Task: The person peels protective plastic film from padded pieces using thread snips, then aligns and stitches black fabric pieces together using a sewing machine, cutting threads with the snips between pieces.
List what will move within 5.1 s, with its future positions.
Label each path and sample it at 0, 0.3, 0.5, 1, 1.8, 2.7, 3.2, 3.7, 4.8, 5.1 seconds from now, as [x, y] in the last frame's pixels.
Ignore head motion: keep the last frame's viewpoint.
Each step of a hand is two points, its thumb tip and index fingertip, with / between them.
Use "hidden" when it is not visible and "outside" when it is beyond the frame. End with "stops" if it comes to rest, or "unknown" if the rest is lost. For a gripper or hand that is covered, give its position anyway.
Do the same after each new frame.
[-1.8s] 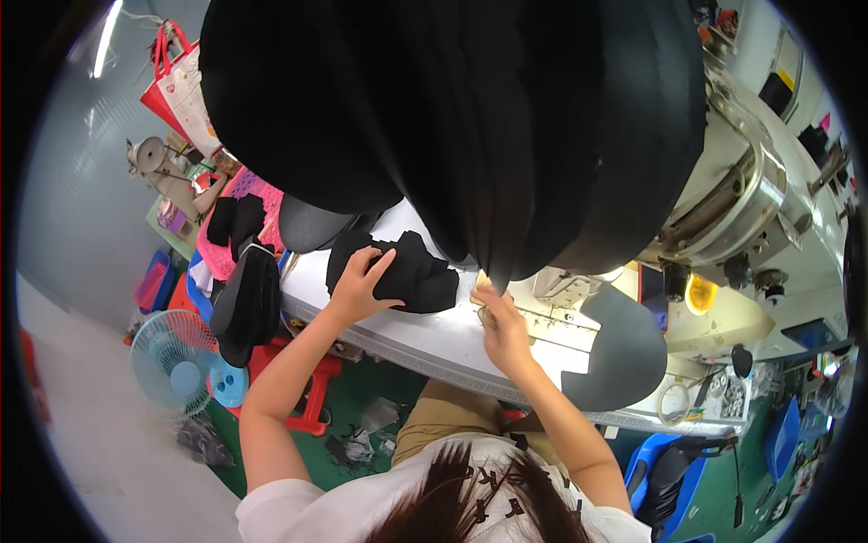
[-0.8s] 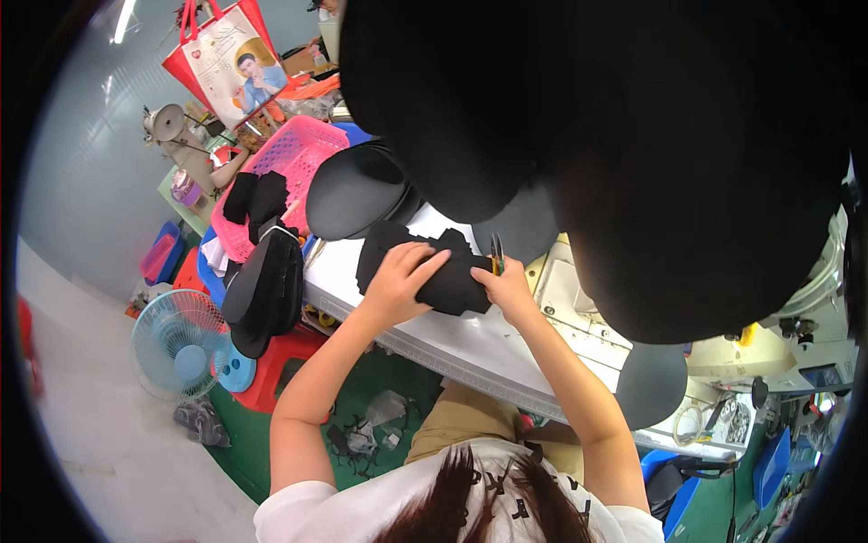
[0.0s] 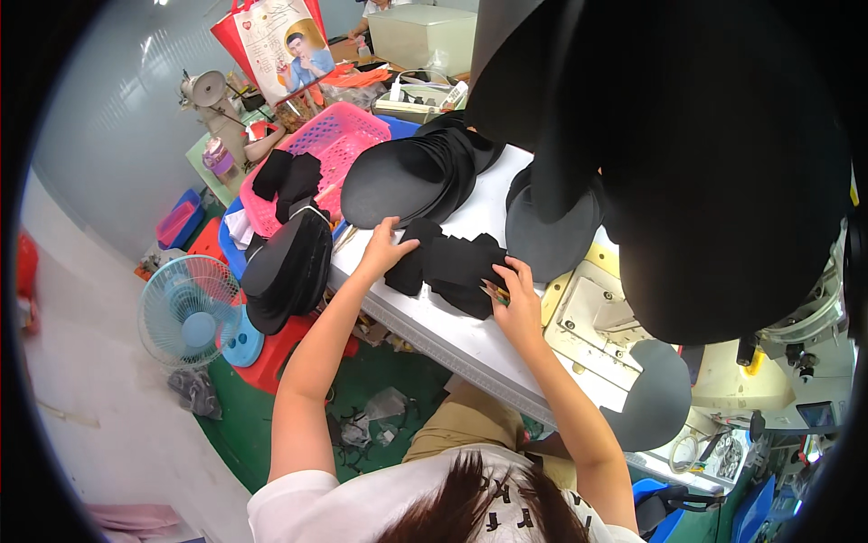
thread snips: [495, 291] [496, 287] [497, 285] [531, 298] [659, 354] [691, 373] [659, 413] [681, 366] hidden hidden
pile of small black fabric pieces: [464, 271] [464, 272] [462, 272] [488, 280] stops
thin bunch of small black fabric pieces: [411, 258] [405, 259] [391, 205] hidden hidden hidden hidden hidden hidden hidden
dark grey notched oval piece: [655, 398] [655, 398] [655, 398] [655, 398] [646, 406] [670, 403] [672, 397] [677, 377] [653, 340] [657, 337]
small black fabric piece: hidden hidden hidden hidden hidden [522, 294] [609, 334] [576, 371] [584, 328] [589, 330]
left hand: [414, 240]/[398, 217] [412, 245]/[408, 220] [364, 208]/[365, 181] [460, 286]/[443, 262] [470, 244]/[478, 224] [529, 278]/[530, 269] [622, 383]/[627, 377] [600, 374]/[594, 363] [620, 302]/[601, 265] [623, 301]/[607, 263]
right hand: [491, 289]/[498, 268] [492, 287]/[503, 272] [488, 285]/[501, 273] [526, 298]/[529, 290] [660, 356]/[665, 340] [681, 361]/[682, 359] [663, 402]/[672, 374] [674, 362]/[676, 343] [656, 336]/[651, 322] [652, 345]/[659, 324]

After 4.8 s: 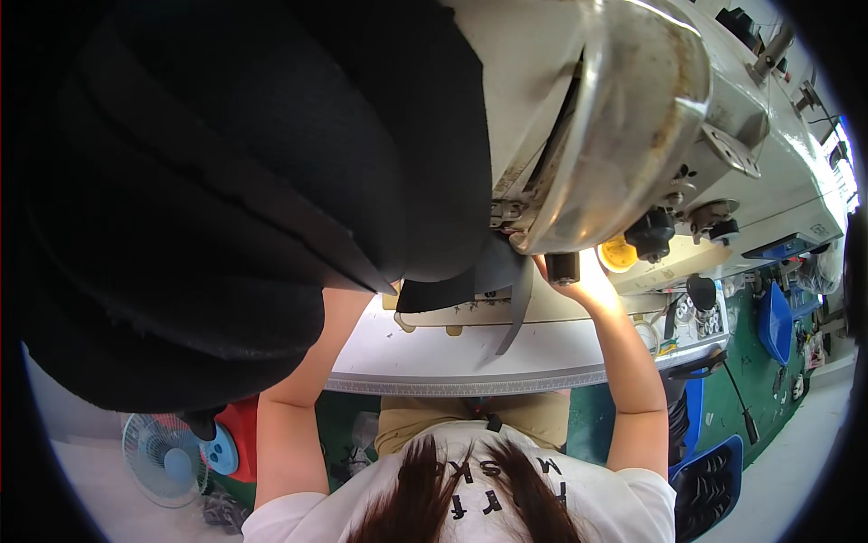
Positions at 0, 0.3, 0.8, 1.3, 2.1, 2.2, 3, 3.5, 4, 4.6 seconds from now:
thread snips: hidden hidden [542, 268] [508, 318] [508, 324] [507, 303] [484, 343] [514, 283] [500, 317] [503, 325]
dark grey notched oval piece: [499, 271] [500, 268] [500, 273] [495, 267] [508, 256] [507, 243] [522, 272] [501, 285] [483, 277] [486, 277]
small black fabric piece: [434, 292] [437, 292] [444, 290] [448, 282] [476, 278] [471, 280] [450, 287] [437, 291] hidden hidden
left hand: [450, 248]/[423, 219] [450, 247]/[424, 215] [446, 252]/[423, 211] [447, 280]/[462, 273] [456, 281]/[459, 279] [454, 266]/[458, 262] [425, 269]/[445, 252] [417, 283]/[417, 262] [436, 236]/[430, 218] [431, 244]/[423, 220]
right hand: [526, 252]/[518, 238] [525, 264]/[526, 237] [524, 252]/[518, 224] [514, 290]/[502, 265] [514, 290]/[498, 270] [512, 275]/[497, 253] [500, 323]/[479, 307] [525, 269]/[501, 246] [504, 302]/[492, 262] [515, 305]/[494, 264]

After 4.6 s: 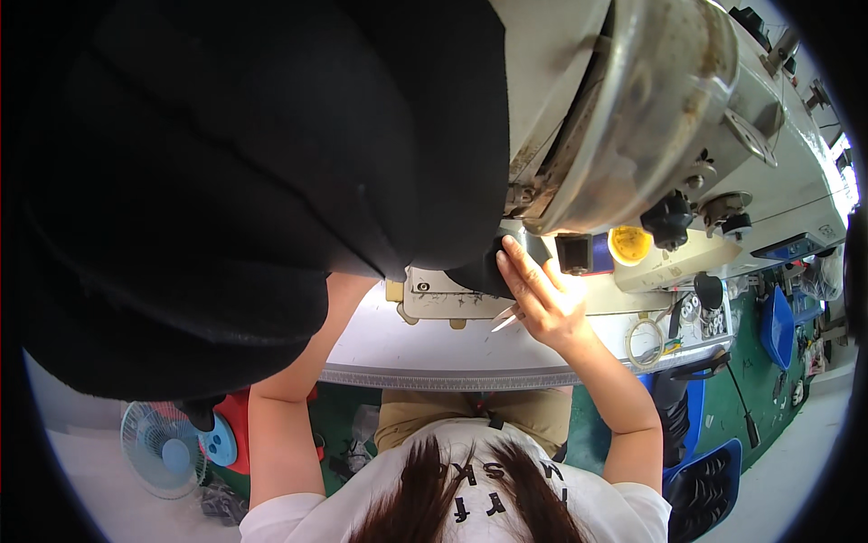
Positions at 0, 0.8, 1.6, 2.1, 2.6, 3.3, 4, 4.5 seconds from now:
thread snips: [507, 319] [524, 327] [539, 316] [538, 262] [514, 342] [505, 316] stops
dark grey notched oval piece: [491, 269] [503, 257] [507, 249] [510, 232] [340, 113] hidden hidden hidden
stack of sewn black oval pieces: [264, 176] [264, 176] [264, 176] [264, 176] [264, 176] [264, 176] [243, 104] [210, 134]
left hand: [436, 235]/[428, 211] [436, 243]/[428, 211] [459, 262]/[466, 262] [444, 231]/[453, 221] [408, 203]/[410, 185] unknown
right hand: [520, 298]/[499, 256] [529, 289]/[510, 271] [541, 283]/[520, 262] [542, 246]/[515, 214] [509, 324]/[503, 303] [508, 321]/[498, 309] stops

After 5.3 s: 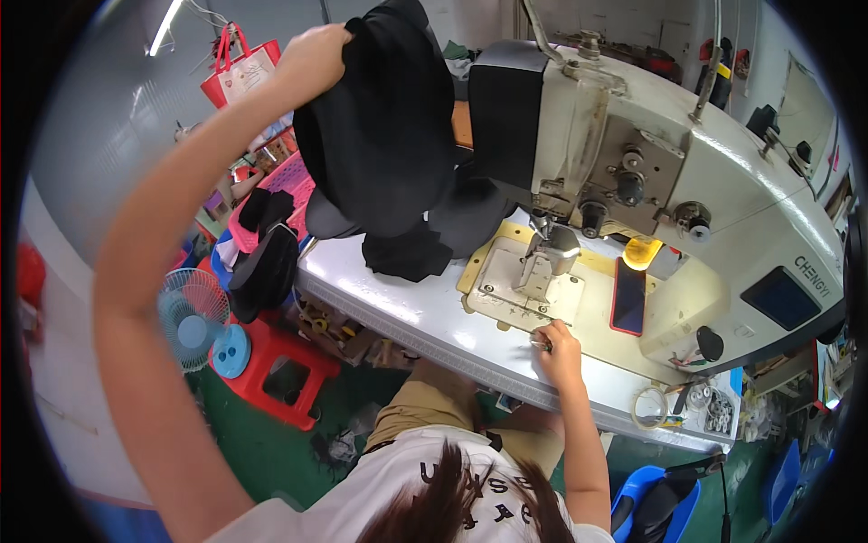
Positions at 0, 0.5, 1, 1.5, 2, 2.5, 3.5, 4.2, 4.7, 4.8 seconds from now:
thread snips: [544, 341] [546, 345] [553, 350] [553, 351] [557, 349] [564, 350] [563, 347] [565, 345] [424, 335] [397, 330]
stack of sewn black oval pieces: [380, 129] [273, 205] [321, 226] [334, 211] [356, 195] stops
left hand: [330, 52]/[345, 38] [231, 160]/[242, 142] [319, 181]/[333, 177] [349, 225]/[337, 199] [379, 211]/[365, 185] [358, 243]/[352, 221] [300, 312]/[277, 268] [263, 314]/[247, 266] [254, 310]/[232, 269] [256, 310]/[237, 270]
right hand: [542, 342]/[540, 334] [547, 348]/[543, 336] [554, 353]/[550, 338] [556, 355]/[551, 339] [557, 345]/[554, 339] [561, 346]/[557, 338] [563, 347]/[557, 337] [564, 340]/[559, 333] [418, 329]/[410, 319] [396, 324]/[387, 314]

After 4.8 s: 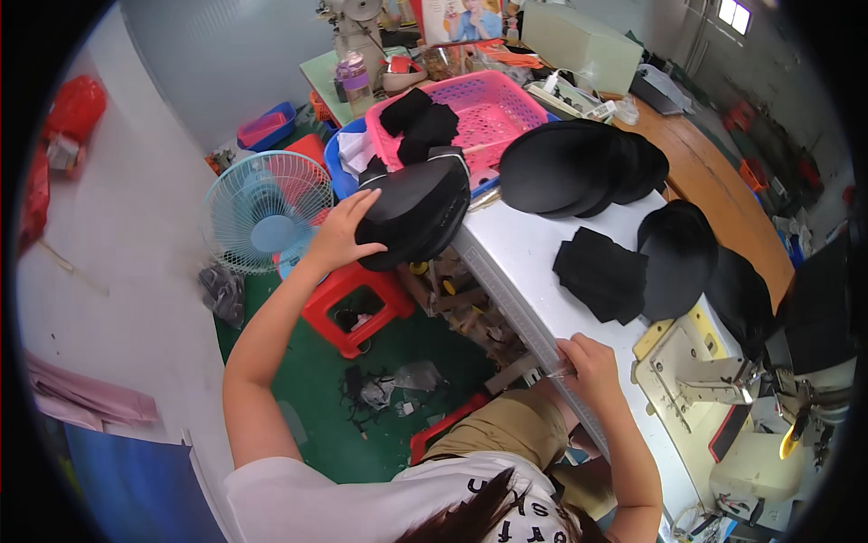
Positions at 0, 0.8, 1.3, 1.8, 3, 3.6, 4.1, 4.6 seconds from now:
thread snips: [563, 369] [430, 236] [426, 202] [428, 194] [398, 199] [385, 198] [413, 124] [401, 191]
stack of grey notched oval pieces: hidden [397, 196] [394, 192] [394, 189] [389, 189] [387, 178] [404, 123] [386, 168]
left hand: [380, 249]/[377, 190] [378, 241]/[376, 180] [377, 240]/[371, 236] [378, 244]/[379, 233] [387, 225]/[372, 219] [447, 217]/[450, 191] [457, 232]/[456, 187] [473, 224]/[465, 186]
right hand: [561, 359]/[562, 348] [437, 229]/[426, 207] [422, 220]/[417, 191] [418, 214]/[419, 184] [407, 195]/[406, 186] [396, 192]/[399, 185] [422, 133]/[430, 125] [417, 188]/[422, 177]

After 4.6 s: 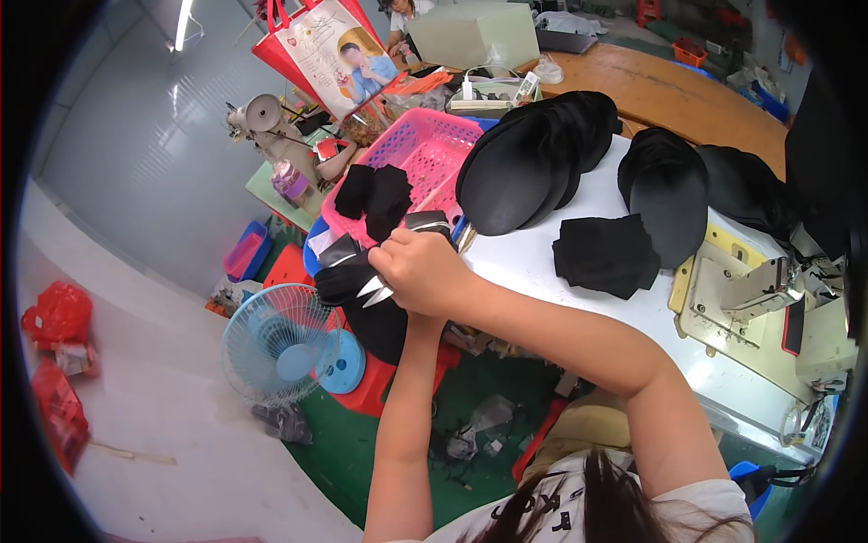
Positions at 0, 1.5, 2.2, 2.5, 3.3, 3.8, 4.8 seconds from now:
thread snips: [377, 289] [805, 369] [779, 345] [805, 347] [782, 336] [777, 354] [721, 344]
stack of grey notched oval pieces: [353, 276] [746, 366] [737, 382] [765, 364] [750, 383] [740, 391] [695, 352]
left hand: [463, 272]/[437, 242] [575, 376]/[570, 275] [735, 369]/[727, 364] [766, 350]/[761, 312] [734, 380]/[748, 322] [738, 380]/[740, 317] [678, 346]/[677, 317]
right hand: [390, 277]/[388, 268] [771, 381]/[788, 355] [761, 360]/[763, 341] [794, 341]/[795, 343] [785, 339]/[793, 331] [779, 350]/[787, 342] [714, 361]/[731, 329]

